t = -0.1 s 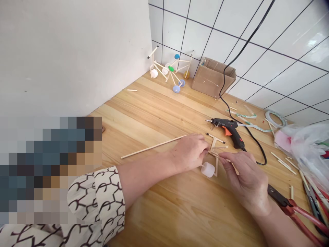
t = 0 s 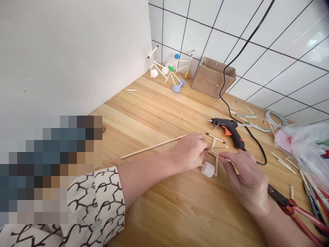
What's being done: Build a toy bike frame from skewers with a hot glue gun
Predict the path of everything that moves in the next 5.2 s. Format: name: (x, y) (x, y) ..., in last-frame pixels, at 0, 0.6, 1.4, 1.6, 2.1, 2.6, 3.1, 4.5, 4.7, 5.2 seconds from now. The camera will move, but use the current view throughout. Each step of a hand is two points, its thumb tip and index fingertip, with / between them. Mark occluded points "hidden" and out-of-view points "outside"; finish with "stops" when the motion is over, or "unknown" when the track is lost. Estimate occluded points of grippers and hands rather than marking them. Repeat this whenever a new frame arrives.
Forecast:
short wooden skewer piece: (225, 161) (223, 158) (221, 156) (221, 156) (223, 158) (218, 155) stops
left hand: (205, 150)/(206, 154) (206, 150)/(207, 154) (206, 150)/(209, 154) (206, 150)/(209, 154) (207, 151)/(210, 154) (208, 151)/(211, 153) (217, 156)/(219, 156) (220, 156)/(223, 158) (218, 157)/(223, 158) (216, 158)/(221, 158)
right hand: (222, 159)/(220, 158) (223, 158)/(219, 157) (223, 159)/(221, 158) (224, 158)/(221, 158) (222, 157)/(221, 157) (223, 158)/(223, 156) (221, 160)/(221, 156) (241, 186)/(236, 185) (229, 184)/(224, 182) (224, 181)/(219, 180)

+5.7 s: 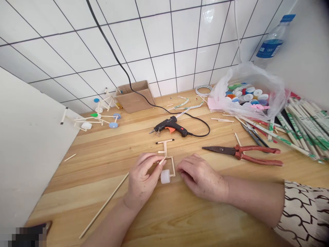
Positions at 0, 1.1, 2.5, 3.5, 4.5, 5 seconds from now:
right hand: (184, 173)/(178, 175) (171, 164)/(165, 163) (157, 168)/(158, 170) (164, 166)/(160, 167) (166, 167)/(160, 165) (175, 154)/(170, 156)

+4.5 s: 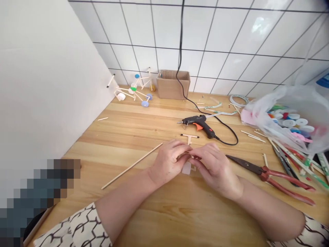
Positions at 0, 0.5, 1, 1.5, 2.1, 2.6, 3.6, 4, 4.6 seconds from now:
left hand: (190, 152)/(194, 152) (189, 154)/(195, 153) (189, 155)/(194, 154) (188, 155)/(194, 153) (189, 155)/(194, 153) (189, 155)/(194, 153) (187, 156)/(195, 152) (184, 155)/(193, 153) (184, 155)/(193, 153)
right hand: (193, 160)/(190, 156) (208, 152)/(203, 152) (200, 157)/(196, 158) (198, 158)/(192, 156) stops

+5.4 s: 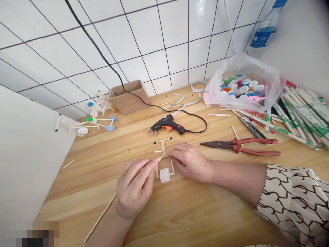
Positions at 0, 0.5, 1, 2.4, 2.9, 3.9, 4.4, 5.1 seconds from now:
left hand: (152, 166)/(159, 162) (153, 165)/(158, 162) (154, 167)/(160, 162) (160, 158)/(162, 157) (161, 157)/(163, 157) stops
right hand: (173, 158)/(168, 158) (164, 159)/(162, 159) (160, 159)/(159, 161) (161, 160)/(157, 160) (162, 160)/(158, 160) stops

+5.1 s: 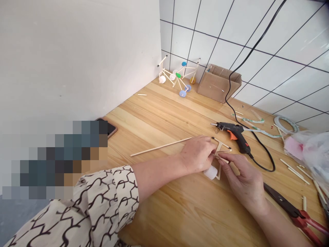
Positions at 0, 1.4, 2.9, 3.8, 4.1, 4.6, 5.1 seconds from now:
short wooden skewer piece: (222, 158) (219, 158) (230, 162) (232, 162) (232, 162) (232, 161) (228, 161)
left hand: (215, 155)/(213, 156) (213, 156)/(220, 155) (219, 163)/(233, 165) stops
right hand: (221, 161)/(218, 157) (224, 162)/(218, 158) (228, 165)/(224, 166) (228, 166)/(228, 174) (231, 169)/(237, 183) (233, 164)/(229, 165) (229, 164)/(226, 163)

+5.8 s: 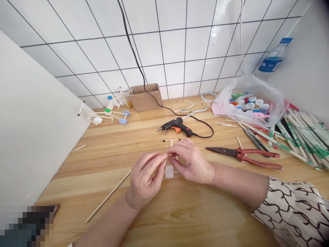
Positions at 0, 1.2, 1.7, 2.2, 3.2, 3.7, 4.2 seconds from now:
left hand: (162, 162)/(169, 156) (152, 155)/(160, 150) (159, 155)/(164, 155) (157, 155)/(163, 158) (157, 158)/(165, 156) (151, 159)/(159, 168) (160, 155)/(160, 166)

